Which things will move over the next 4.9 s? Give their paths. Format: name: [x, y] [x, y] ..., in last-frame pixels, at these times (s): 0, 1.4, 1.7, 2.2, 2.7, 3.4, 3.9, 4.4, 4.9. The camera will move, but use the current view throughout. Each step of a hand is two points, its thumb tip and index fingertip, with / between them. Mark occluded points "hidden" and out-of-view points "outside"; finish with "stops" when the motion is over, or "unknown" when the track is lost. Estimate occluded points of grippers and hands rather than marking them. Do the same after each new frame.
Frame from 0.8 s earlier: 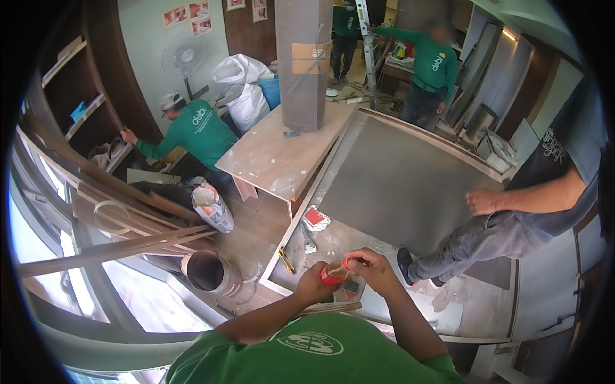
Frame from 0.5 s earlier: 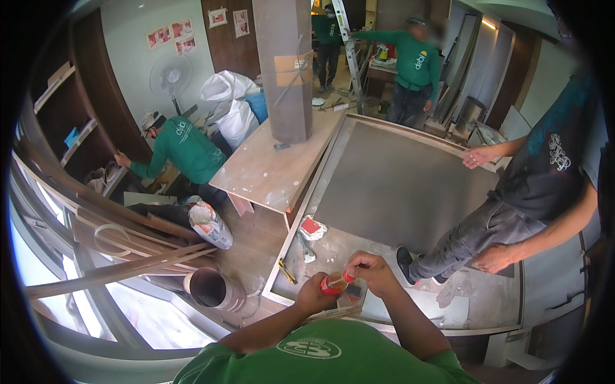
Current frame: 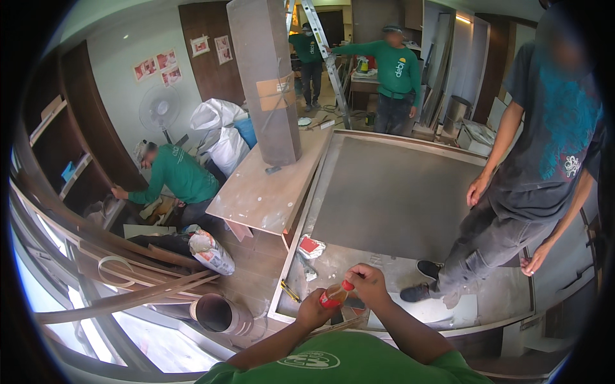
small plastic bottle with red label and red cap: [335, 295] [334, 290] [331, 288] [331, 289] [326, 291] [324, 296] [318, 284] [317, 283] [325, 281]
left hand: [341, 307]/[329, 295] [342, 302]/[329, 288] [340, 300]/[328, 288] [340, 300]/[328, 287] [334, 300]/[325, 288] [335, 302]/[325, 288] [326, 294]/[318, 281] [325, 297]/[320, 281] [330, 297]/[323, 285]
right hand: [346, 275]/[346, 277] [349, 276]/[350, 278] [345, 281]/[348, 281] [343, 272]/[339, 279] [342, 278]/[328, 278] [337, 281]/[325, 280] [329, 271]/[317, 271] [326, 271]/[315, 271] [337, 261]/[327, 269]

